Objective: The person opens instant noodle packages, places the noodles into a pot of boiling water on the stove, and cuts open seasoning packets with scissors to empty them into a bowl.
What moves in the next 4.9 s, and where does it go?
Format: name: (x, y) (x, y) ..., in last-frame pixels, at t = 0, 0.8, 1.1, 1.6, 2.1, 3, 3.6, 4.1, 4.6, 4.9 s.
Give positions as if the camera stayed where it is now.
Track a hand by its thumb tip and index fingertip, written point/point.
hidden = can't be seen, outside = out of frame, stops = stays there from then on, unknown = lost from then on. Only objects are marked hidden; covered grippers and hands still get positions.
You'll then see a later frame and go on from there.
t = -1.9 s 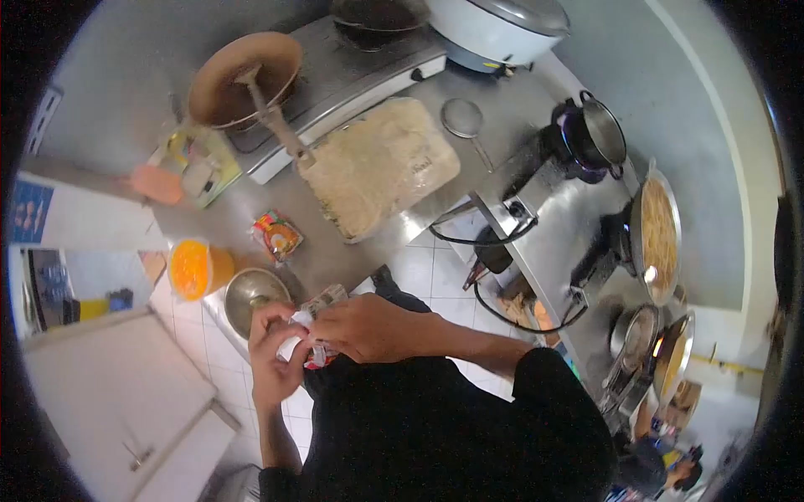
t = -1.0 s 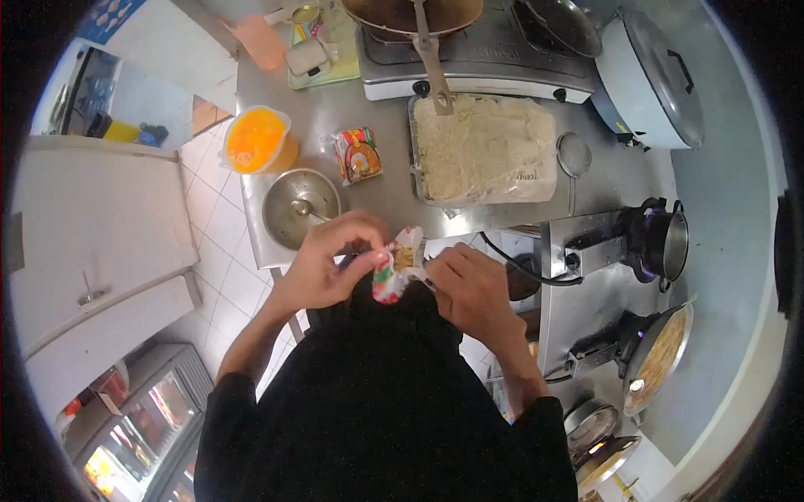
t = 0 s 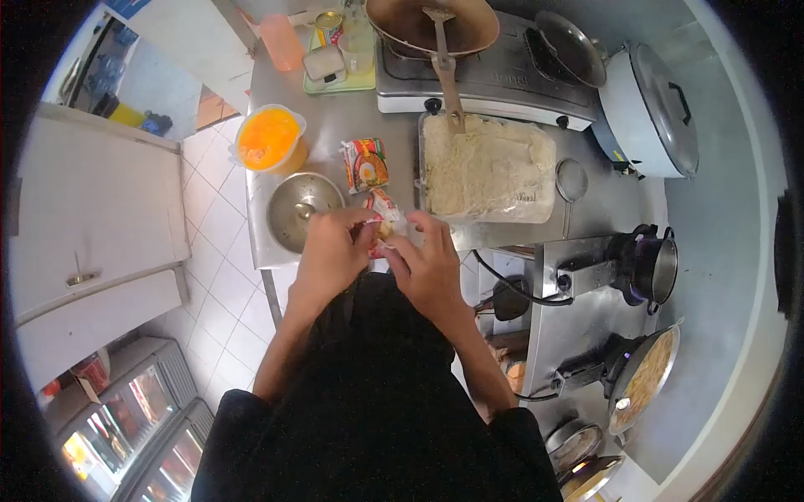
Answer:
orange and white instant noodle packet: (384, 223) (368, 253) (359, 244) (360, 241) (354, 237) (316, 253) (304, 206) (364, 203) (390, 224) (389, 194)
dark sauce and oil sachet: hidden hidden hidden hidden hidden hidden (409, 211) (406, 198) (404, 190) hidden
left hand: (370, 221)/(372, 214) (335, 208)/(381, 217) (335, 203)/(367, 207) (337, 202)/(364, 206) (322, 199)/(359, 207) (336, 213)/(357, 216) (325, 202)/(336, 192) (390, 243)/(399, 227) (388, 174)/(387, 140) (377, 176)/(370, 148)
right hand: (394, 250)/(401, 236) (358, 293)/(359, 284) (367, 265)/(373, 235) (363, 264)/(369, 234) (381, 249)/(383, 237) (357, 259)/(362, 255) (425, 226)/(427, 223) (404, 237)/(395, 220) (395, 227)/(410, 223) (392, 203)/(415, 194)

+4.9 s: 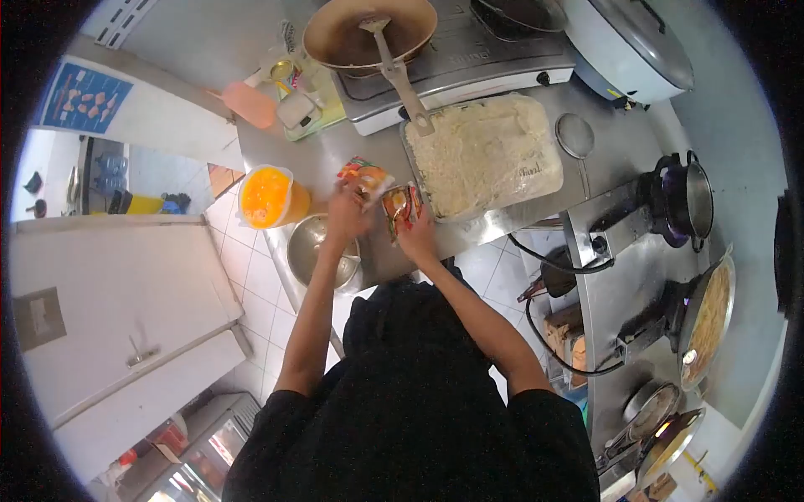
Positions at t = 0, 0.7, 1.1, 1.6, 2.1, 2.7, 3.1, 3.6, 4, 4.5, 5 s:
orange and white instant noodle packet: (402, 208) (390, 190) stops
orange and white instant noodle packet: (364, 179) (352, 176) (381, 216) (383, 292) (440, 318) (465, 338) (471, 351) (485, 335) (480, 300) (478, 279) (465, 272)
left hand: (373, 200)/(358, 176) (337, 181)/(336, 174) (364, 223)/(364, 213) (371, 246)/(392, 239) (437, 276)/(451, 279) (483, 325)/(490, 314) (465, 351)/(473, 339) (470, 325)/(485, 316) (463, 292)/(480, 276) (469, 276)/(471, 267) (458, 279)/(460, 275)
right hand: (399, 219)/(419, 203) (386, 215)/(391, 197) (384, 220)/(397, 206) (406, 291)/(407, 285) (481, 342)/(482, 334) (501, 343)/(501, 332) (486, 373)/(491, 363) (498, 368)/(507, 356) (472, 335)/(477, 325) (464, 327)/(478, 317) (468, 306)/(487, 289)

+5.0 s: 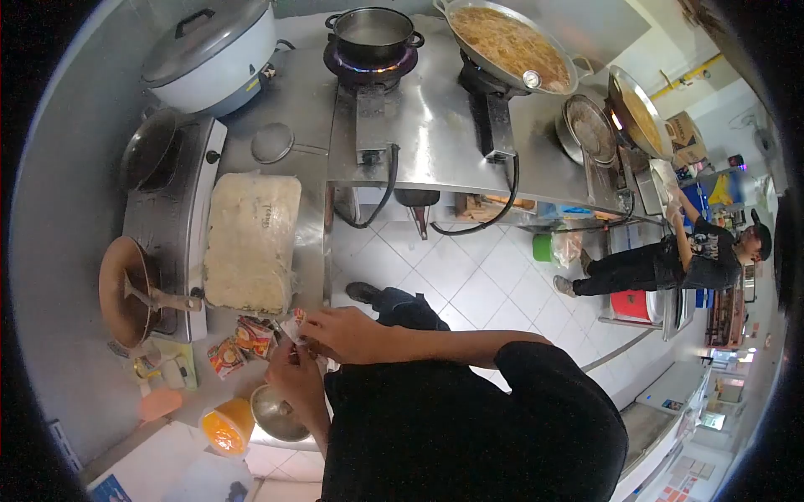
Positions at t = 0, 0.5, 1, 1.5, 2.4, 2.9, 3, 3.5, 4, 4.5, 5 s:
orange and white instant noodle packet: (297, 334) (281, 330) (274, 352) (283, 380) (278, 397) (273, 414) (278, 407) (277, 403) (281, 397) (270, 401) (270, 410)
left hand: (297, 343)/(297, 339) (262, 330)/(262, 330) (248, 348)/(257, 323) (254, 372)/(259, 363) (277, 393)/(272, 383) (245, 423)/(247, 410) (251, 415)/(253, 402) (254, 406)/(260, 399) (252, 397)/(260, 386) (250, 401)/(255, 390) (251, 409)/(255, 398)
right hand: (317, 349)/(307, 328) (294, 307)/(294, 297) (277, 338)/(278, 330) (292, 389)/(281, 380) (278, 396)/(276, 389) (294, 374)/(284, 365) (287, 399)/(278, 391) (285, 408)/(278, 393) (283, 385)/(274, 381) (273, 407)/(272, 396) (278, 415)/(271, 398)

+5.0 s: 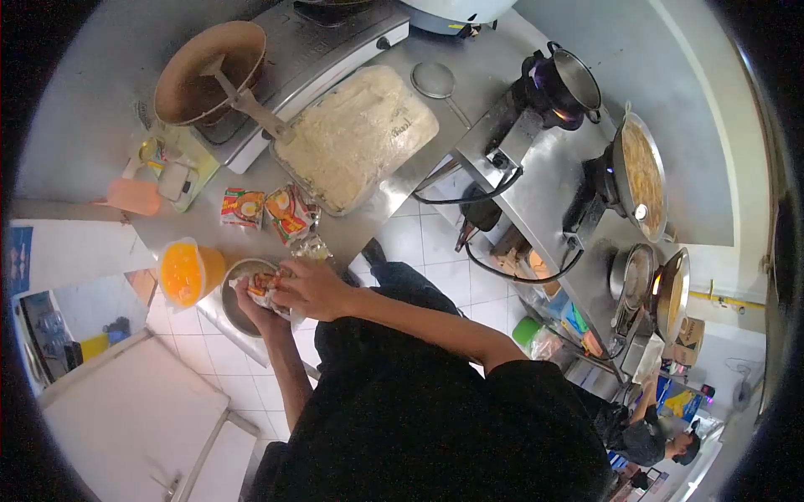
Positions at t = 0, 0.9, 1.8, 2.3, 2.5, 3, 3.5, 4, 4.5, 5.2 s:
orange and white instant noodle packet: (266, 290) (268, 280) (245, 291) (316, 284) (390, 251) (492, 248) (482, 279) (453, 347) (442, 340) (456, 316)
dark sauce and oil sachet: hidden hidden (310, 247) (329, 250) stops
long-handled wire mesh skimmer: (638, 276) (638, 276) (638, 276) (638, 276) (638, 276) (689, 229) (640, 222) (636, 212) (639, 201) (651, 182)
left hand: (243, 275)/(256, 267) (247, 265)/(262, 259) (217, 289)/(230, 276) (325, 274)/(293, 265) (393, 250)/(370, 237) (487, 220)/(492, 222) (475, 252)/(476, 248) (432, 333)/(446, 331) (423, 327)/(435, 320) (440, 299)/(447, 293)
right hand: (280, 301)/(279, 280) (278, 309)/(267, 275) (318, 241)/(319, 240) (578, 331)/(567, 324) (629, 325)/(620, 317) (669, 287)/(678, 279) (665, 241)/(659, 237) (660, 219)/(652, 215) (659, 211)/(653, 207) (674, 225)/(669, 223)

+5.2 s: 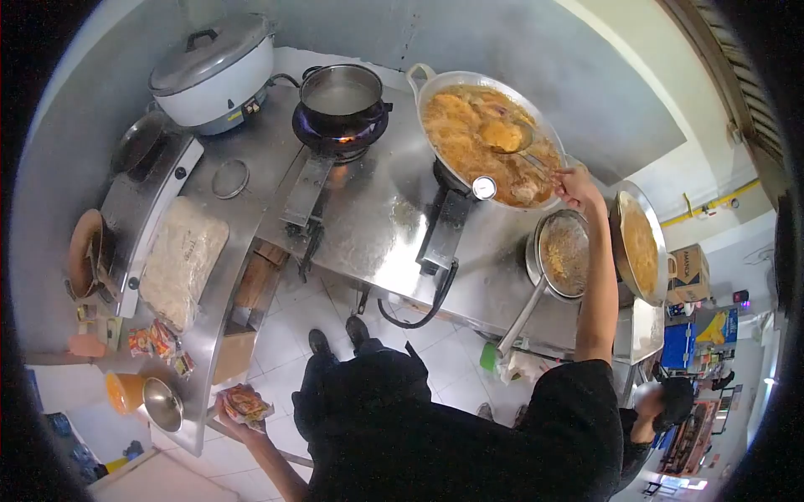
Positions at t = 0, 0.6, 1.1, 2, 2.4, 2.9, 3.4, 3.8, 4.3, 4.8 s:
orange and white instant noodle packet: (246, 404) (246, 406) (244, 389) (251, 398) (246, 392) (249, 391) (246, 392) (247, 387) (259, 382) (274, 398)
long-handled wire mesh skimmer: (506, 136) (516, 138) (528, 104) (510, 118) (507, 109) (503, 104) (510, 119) (540, 118) (539, 181) (517, 181)
left hand: (216, 393)/(229, 385) (216, 392)/(229, 388) (214, 373)/(227, 365) (221, 382)/(233, 378) (216, 375)/(230, 368) (218, 372)/(232, 365) (214, 376)/(229, 368) (217, 370)/(231, 363) (232, 362)/(247, 357) (244, 383)/(258, 381)
right hand: (556, 170)/(548, 171) (559, 199)/(556, 196) (554, 169)/(555, 167) (550, 154)/(540, 155) (539, 164)/(535, 161) (548, 185)/(544, 179) (537, 177)/(529, 176) (562, 193)/(561, 182) (567, 194)/(563, 194) (544, 173)/(533, 177)

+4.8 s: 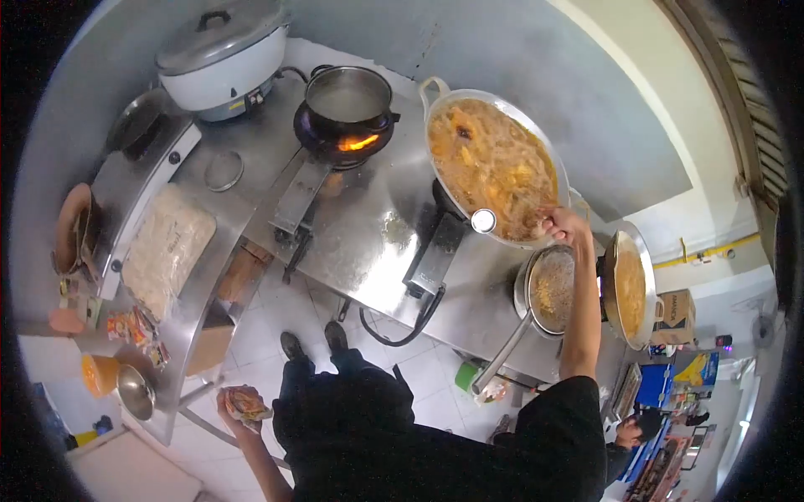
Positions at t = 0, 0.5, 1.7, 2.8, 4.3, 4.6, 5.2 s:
orange and white instant noodle packet: (246, 405) (240, 404) (241, 398) (191, 394) (184, 243) (214, 173) (261, 148)
long-handled wire mesh skimmer: (518, 213) (517, 192) (563, 192) (486, 334) hidden hidden hidden
left hand: (218, 387)/(232, 388) (213, 386)/(229, 384) (216, 375)/(230, 375) (166, 379)/(179, 372) (174, 228)/(191, 227) (203, 166)/(230, 158) (248, 128)/(255, 134)
right hand: (546, 210)/(534, 212) (547, 202)/(537, 199) (581, 262)/(571, 257) (395, 318)/(401, 312) (183, 252)/(183, 235) (218, 162)/(218, 146) (268, 138)/(271, 129)

